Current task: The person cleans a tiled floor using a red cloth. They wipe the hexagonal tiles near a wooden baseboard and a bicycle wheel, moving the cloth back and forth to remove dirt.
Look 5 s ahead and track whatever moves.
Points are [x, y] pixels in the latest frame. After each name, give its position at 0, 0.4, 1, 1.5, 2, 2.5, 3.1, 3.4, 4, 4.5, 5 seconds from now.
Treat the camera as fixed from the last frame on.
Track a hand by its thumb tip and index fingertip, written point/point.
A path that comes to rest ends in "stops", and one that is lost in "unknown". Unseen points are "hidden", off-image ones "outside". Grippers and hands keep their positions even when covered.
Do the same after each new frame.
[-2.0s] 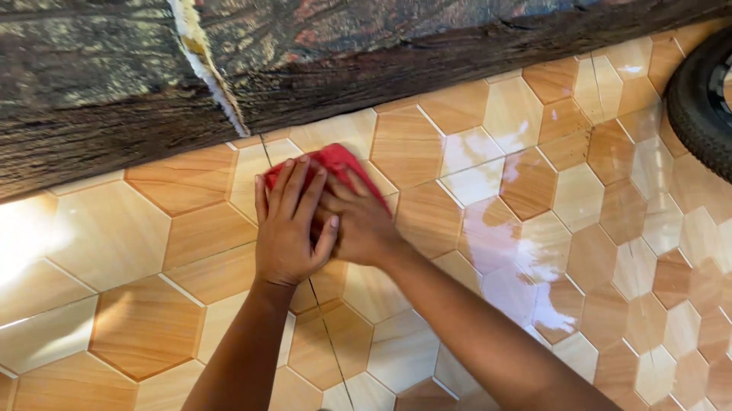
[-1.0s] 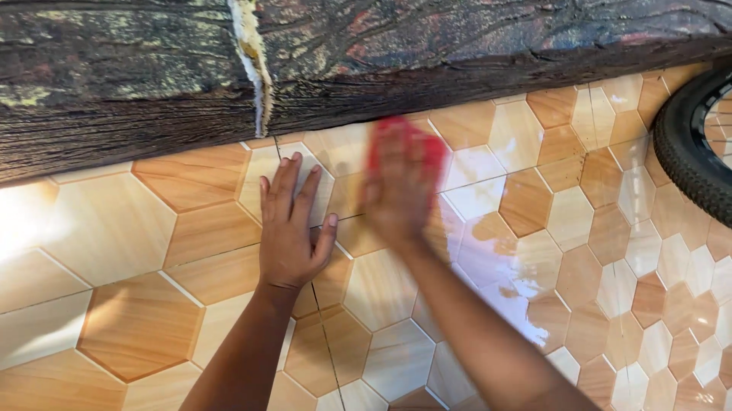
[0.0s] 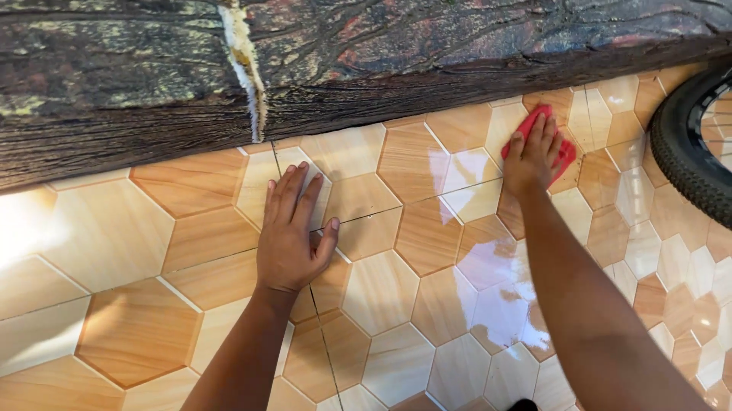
red cloth: [541, 145] [418, 163] [419, 168] [536, 147] [335, 209] [422, 179] [491, 158] [344, 198] [496, 139] [466, 165] [358, 203]
left hand: [335, 218]/[323, 177] [332, 215]/[322, 174] [339, 218]/[327, 175] [339, 219]/[325, 177] [332, 218]/[317, 175] [333, 217]/[321, 177] [332, 217]/[314, 173] [324, 217]/[308, 175] [331, 218]/[315, 177] [335, 219]/[317, 178] [337, 218]/[318, 194]
right hand: [516, 135]/[539, 113] [384, 178]/[400, 139] [401, 201]/[392, 161] [514, 140]/[536, 118] [296, 248]/[291, 205] [401, 209]/[395, 169] [465, 153]/[491, 129] [312, 230]/[315, 178] [473, 156]/[478, 121] [438, 177]/[454, 139] [335, 247]/[326, 208]

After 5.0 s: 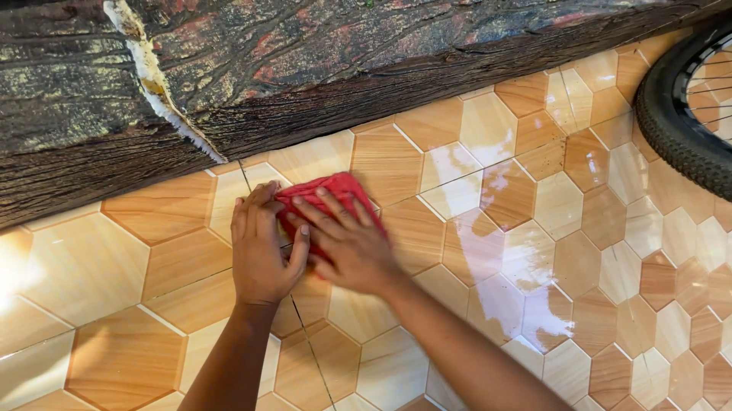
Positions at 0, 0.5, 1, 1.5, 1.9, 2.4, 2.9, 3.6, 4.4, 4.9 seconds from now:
red cloth: [328, 209] [520, 134] [345, 192] [303, 201] [485, 130] [429, 173] [339, 191] [476, 136] [379, 176] [485, 135]
left hand: [306, 227]/[285, 205] [303, 228]/[288, 206] [293, 223]/[275, 193] [291, 224]/[273, 193] [298, 228]/[277, 197] [297, 230]/[270, 193] stops
right hand: [310, 255]/[296, 218] [493, 144]/[506, 111] [313, 225]/[314, 177] [277, 253]/[260, 216] [456, 149]/[462, 111] [402, 187]/[417, 149] [327, 231]/[305, 189] [449, 139]/[468, 108] [365, 215]/[349, 173] [457, 143]/[473, 108]

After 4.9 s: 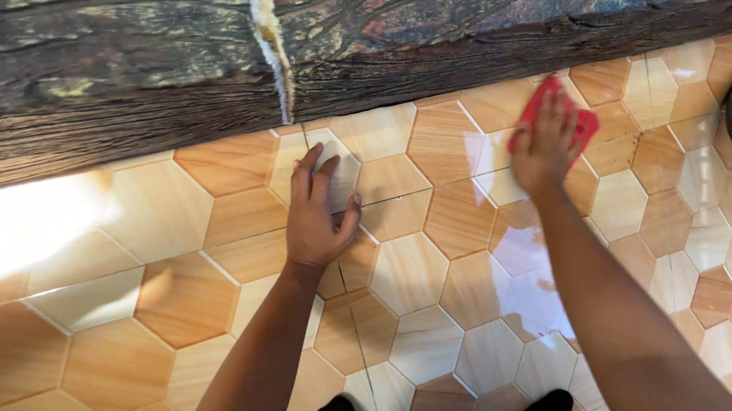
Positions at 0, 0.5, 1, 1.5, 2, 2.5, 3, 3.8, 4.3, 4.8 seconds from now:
red cloth: [554, 123] [237, 281] [555, 192] [540, 180] [402, 269] [632, 180] [399, 215] [615, 135] [388, 211] [522, 176]
left hand: [353, 196]/[337, 160] [403, 243]/[403, 211] [361, 224]/[357, 190] [383, 232]/[378, 198] [385, 240]/[381, 197] [401, 244]/[394, 199] [395, 241]/[387, 193] [399, 237]/[389, 193] [396, 247]/[387, 197] [394, 241]/[386, 196]
right hand: [521, 129]/[545, 93] [220, 328]/[182, 298] [523, 210]/[531, 169] [505, 197]/[521, 158] [369, 295]/[373, 260] [599, 181]/[621, 150] [370, 245]/[375, 202] [584, 132]/[610, 103] [363, 238]/[362, 196] [494, 201]/[500, 158]

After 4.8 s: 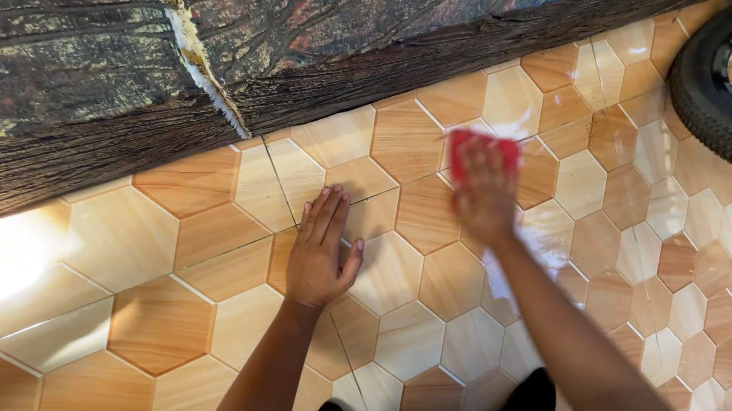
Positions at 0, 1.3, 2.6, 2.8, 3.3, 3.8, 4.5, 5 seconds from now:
red cloth: [483, 163] [491, 114] [487, 106] [541, 95] [317, 178] [472, 111] [379, 167] [405, 172]
left hand: [360, 239]/[348, 195] [348, 231]/[350, 199] [341, 230]/[342, 206] [340, 231]/[341, 206] [345, 231]/[333, 196] [348, 230]/[344, 201] [356, 235]/[346, 192] [358, 233]/[351, 193]
right hand: [459, 189]/[461, 147] [468, 145]/[465, 105] [463, 134]/[464, 94] [518, 98]/[538, 67] [299, 219]/[275, 175] [449, 139]/[444, 98] [350, 196]/[344, 154] [385, 212]/[372, 172]

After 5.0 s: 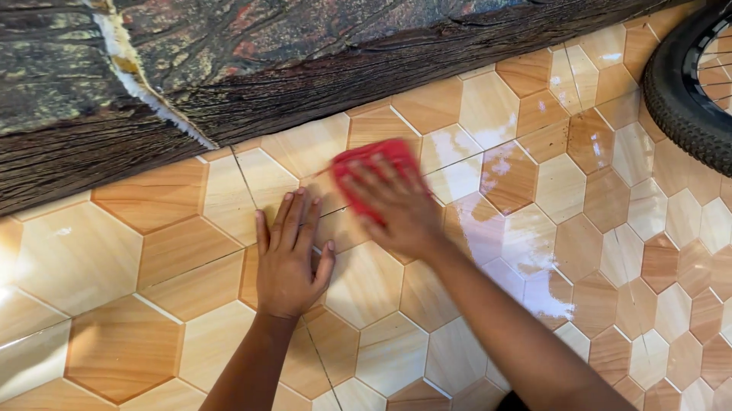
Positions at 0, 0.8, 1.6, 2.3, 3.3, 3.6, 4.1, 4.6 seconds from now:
red cloth: [381, 179] [377, 188] [499, 121] [454, 147] [335, 169] [167, 237] [426, 184] [416, 171]
left hand: [332, 244]/[323, 203] [331, 248]/[319, 203] [327, 243]/[319, 209] [322, 242]/[313, 206] [311, 258]/[297, 211] [234, 264]/[205, 213] [297, 249]/[275, 205] [297, 243]/[274, 201]
right hand: [362, 221]/[346, 180] [353, 214]/[349, 167] [481, 131]/[485, 98] [536, 139]/[535, 122] [308, 178]/[308, 140] [227, 249]/[225, 207] [404, 205]/[399, 166] [388, 188]/[393, 148]

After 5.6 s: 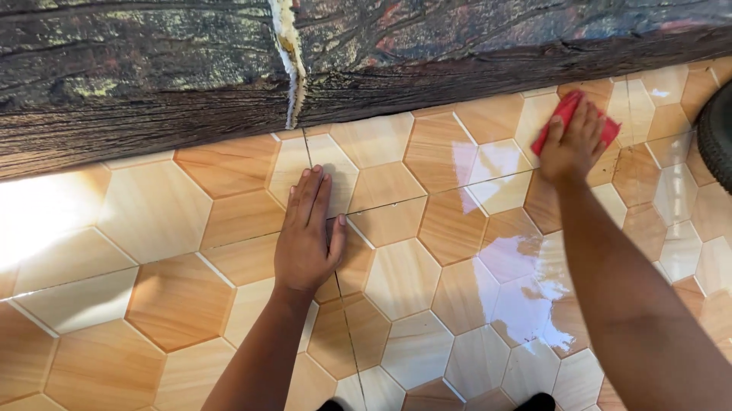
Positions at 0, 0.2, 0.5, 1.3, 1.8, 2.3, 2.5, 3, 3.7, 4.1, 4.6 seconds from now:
red cloth: [575, 128] [516, 138] [357, 197] [535, 140] [302, 188] [286, 193] [286, 196] outside [299, 263] [41, 257] [131, 217]
left hand: [339, 217]/[330, 177] [342, 217]/[329, 176] [339, 216]/[327, 176] [342, 219]/[328, 178] [299, 214]/[267, 167] [344, 221]/[325, 175] [332, 204]/[318, 157] [27, 230]/outside [333, 275]/[328, 232] [86, 236]/[32, 207] [172, 188]/[99, 173]
right hand: [557, 118]/[583, 98] [495, 137]/[522, 109] [327, 218]/[332, 170] [512, 139]/[533, 108] [280, 217]/[269, 168] [358, 209]/[367, 165] [352, 207]/[361, 166] stops

